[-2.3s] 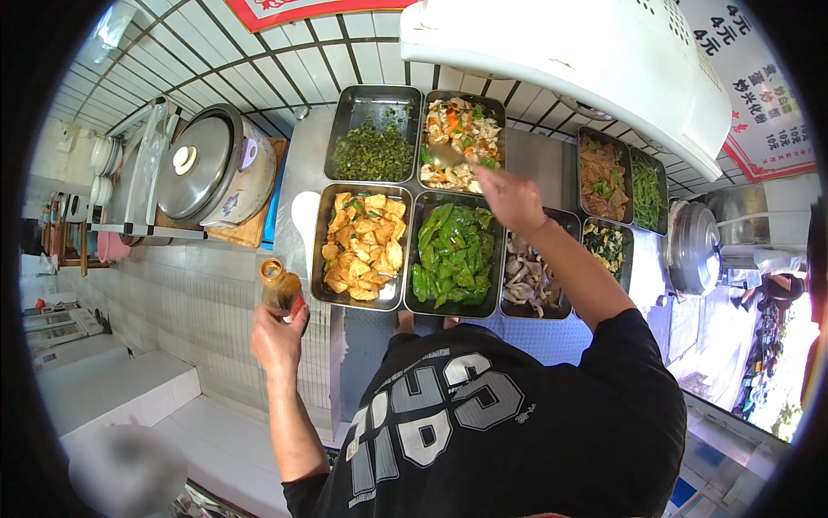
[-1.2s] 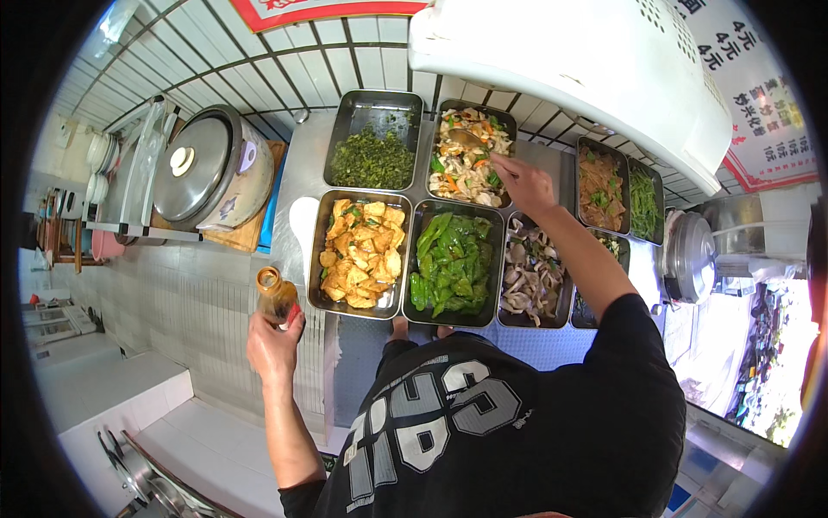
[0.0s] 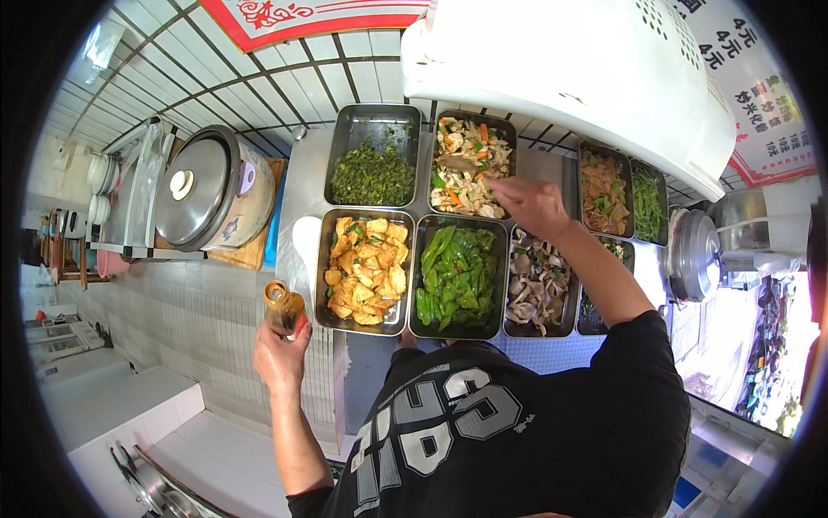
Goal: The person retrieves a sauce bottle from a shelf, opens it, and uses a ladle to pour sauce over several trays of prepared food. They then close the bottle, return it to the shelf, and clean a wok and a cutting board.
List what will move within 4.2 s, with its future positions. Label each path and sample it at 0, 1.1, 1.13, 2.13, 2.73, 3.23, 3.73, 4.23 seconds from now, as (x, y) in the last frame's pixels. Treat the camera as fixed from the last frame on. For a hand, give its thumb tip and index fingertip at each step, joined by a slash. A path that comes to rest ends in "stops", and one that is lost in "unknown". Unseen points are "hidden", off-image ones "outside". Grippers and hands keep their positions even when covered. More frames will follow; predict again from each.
metal serving spoon: (464, 167) (477, 148) (477, 149) (514, 147) (479, 187) (470, 206) (475, 181) (470, 172)
right hand: (501, 188)/(493, 175) (494, 190)/(480, 181) (493, 190)/(481, 180) (532, 166)/(531, 159) (510, 207)/(505, 192) (493, 232)/(488, 224) (496, 219)/(487, 209) (497, 156)/(492, 180)

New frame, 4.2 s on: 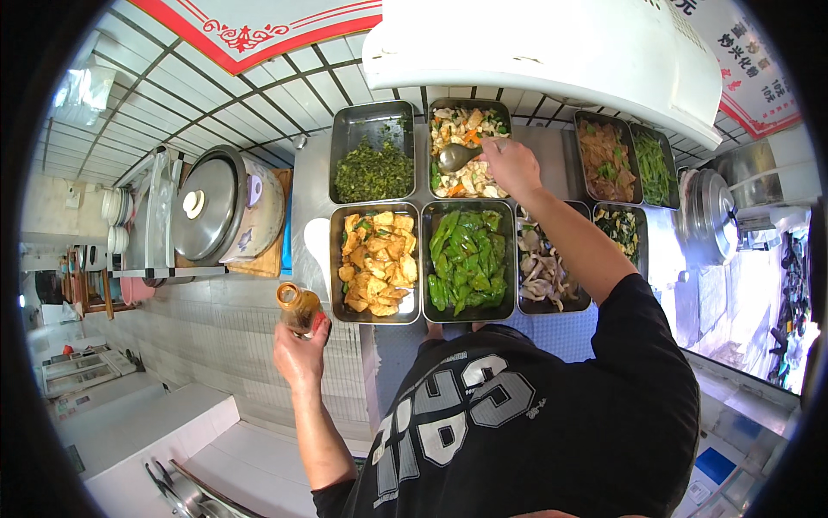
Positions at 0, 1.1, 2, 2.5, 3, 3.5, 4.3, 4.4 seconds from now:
sauce bottle with red label: (300, 310) (304, 293) (301, 294) (309, 271) (335, 276) (383, 319) (352, 434) (350, 439)
metal serving spoon: (466, 155) (473, 178) (501, 180) (535, 176) (557, 250) (550, 262) stops
left hand: (327, 323)/(299, 323) (330, 307)/(303, 303) (329, 308)/(299, 306) (339, 286)/(310, 277) (370, 290)/(344, 273) (420, 342)/(387, 316) (289, 462)/(276, 438) (286, 469)/(271, 444)
right hand: (490, 136)/(489, 161) (500, 194)/(496, 185) (528, 220)/(517, 207) (564, 214)/(561, 202) (567, 297)/(565, 284) (509, 335)/(510, 289) (353, 455)/(341, 418) (354, 460)/(342, 424)

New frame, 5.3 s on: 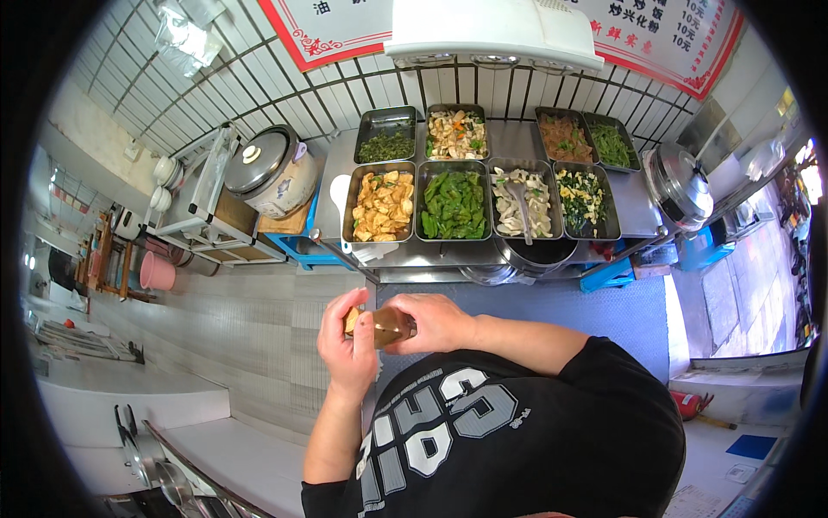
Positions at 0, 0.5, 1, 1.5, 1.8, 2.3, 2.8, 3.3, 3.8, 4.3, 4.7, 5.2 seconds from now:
sauce bottle with red label: (387, 326) (387, 326) (360, 373) (275, 384) (250, 404) (277, 335) (327, 317) (323, 301) (308, 310) (328, 310) (352, 289) (363, 276)
tan bottle cap: (353, 321) (354, 326) (321, 381) (237, 391) (199, 408) (238, 339) (296, 314) (292, 297) (281, 299) (299, 295) (323, 272) (342, 253)
left hand: (368, 314)/(358, 294) (356, 328)/(347, 294) (337, 376)/(295, 314) (235, 398)/(237, 368) (208, 424)/(210, 390) (257, 325)/(234, 299) (312, 303)/(287, 287) (309, 288)/(287, 270) (298, 291)/(279, 270) (317, 288)/(299, 267) (342, 267)/(323, 244) (356, 249)/(344, 226)
right hand: (392, 354)/(389, 315) (397, 356)/(386, 317) (387, 392)/(354, 357) (299, 400)/(268, 357) (269, 417)/(247, 390) (364, 213)/(361, 201) (501, 156)/(503, 160) (476, 148)/(480, 160) (458, 239)/(451, 252) (566, 270)/(561, 272) (546, 257)/(547, 258) (574, 242)/(568, 254)

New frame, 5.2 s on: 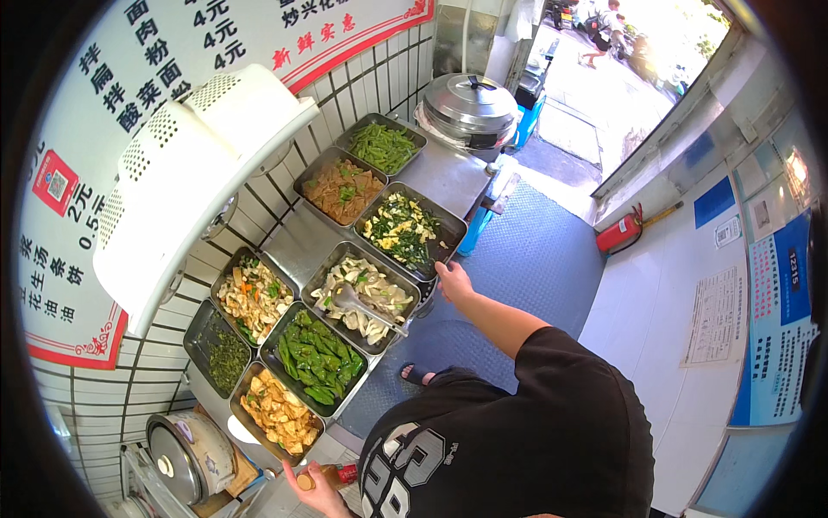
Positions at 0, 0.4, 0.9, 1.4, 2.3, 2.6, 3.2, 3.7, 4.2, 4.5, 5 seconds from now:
sauce bottle with red label: (335, 477) (331, 468) (337, 482) outside outside outside hidden hidden hidden hidden hidden
tan bottle cap: (305, 480) (299, 475) (311, 496) outside outside hidden hidden hidden hidden hidden hidden
left hand: (308, 468)/(281, 462) (306, 459)/(276, 454) (314, 479)/(285, 478) outside outside unknown
right hand: (433, 267)/(437, 275) (439, 274)/(441, 272) (449, 350)/(465, 356) (440, 401)/(442, 397) outside/(318, 514) outside/(315, 505) unknown

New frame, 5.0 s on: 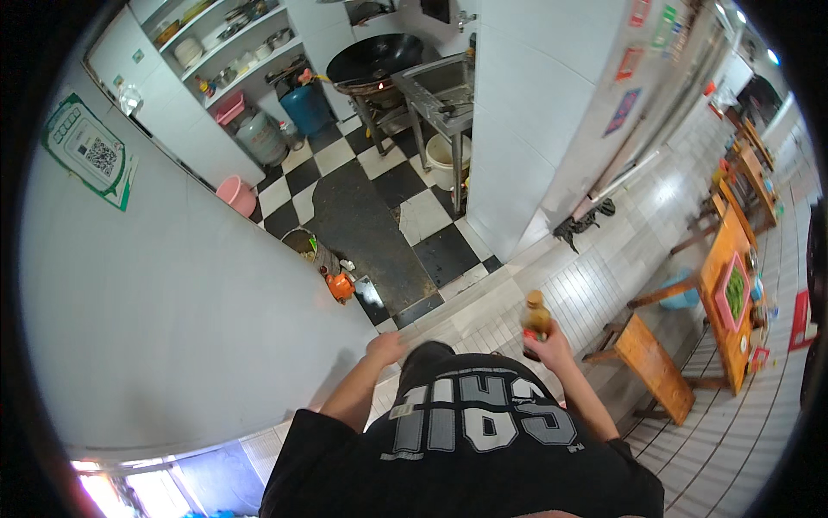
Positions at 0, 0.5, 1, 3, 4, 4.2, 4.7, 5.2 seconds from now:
sauce bottle with red label: (536, 325) (423, 185) (377, 130) hidden hidden hidden hidden hidden
tan bottle cap: (534, 299) (417, 164) (371, 119) hidden hidden hidden hidden hidden
white water ladle with wooden handle: hidden hidden hidden (304, 79) (289, 97) (293, 79) (361, 54) (445, 78)
left hand: (405, 346)/(398, 342) (370, 331)/(367, 342) (301, 230)/(299, 238) (244, 161)/(245, 169) (263, 134)/(263, 138) (266, 133)/(268, 136) (313, 63)/(311, 71) (451, 20)/(460, 10)
right hand: (525, 338)/(540, 319) (417, 200)/(424, 186) (373, 139)/(381, 133) (311, 75)/(313, 80) (308, 72)/(311, 77) (313, 59)/(316, 60) (389, 34)/(391, 41) (457, 86)/(458, 92)

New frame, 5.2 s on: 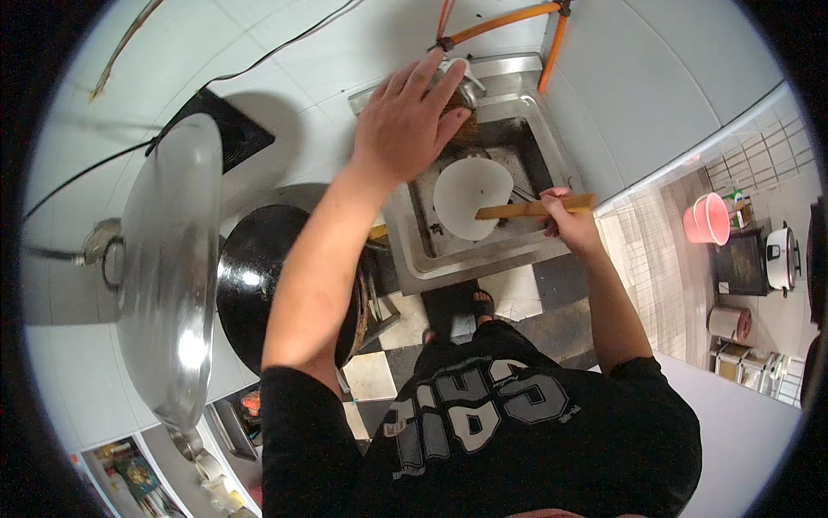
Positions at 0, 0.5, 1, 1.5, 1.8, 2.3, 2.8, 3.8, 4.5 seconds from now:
white water ladle with wooden handle: (484, 203) (489, 184) (483, 190) (482, 190) (483, 187) (473, 191) (349, 249) (462, 189) (490, 183)
metal faucet handle: (455, 67) (471, 65) (472, 67) (473, 66) (474, 65) (460, 76) (460, 76) (460, 76) (466, 62)
left hand: (460, 111)/(457, 69) (495, 67)/(469, 70) (506, 76)/(473, 67) (514, 81)/(489, 54) (520, 84)/(491, 63) (500, 138)/(481, 104) (381, 381)/(367, 373) (376, 257)/(354, 231) (492, 53)/(466, 65)
right hand: (552, 196)/(548, 199) (529, 194)/(527, 191) (521, 198)/(519, 197) (519, 199)/(519, 195) (522, 195)/(520, 192) (518, 188)/(517, 181) (392, 235)/(391, 231) (522, 194)/(518, 189) (531, 188)/(527, 190)

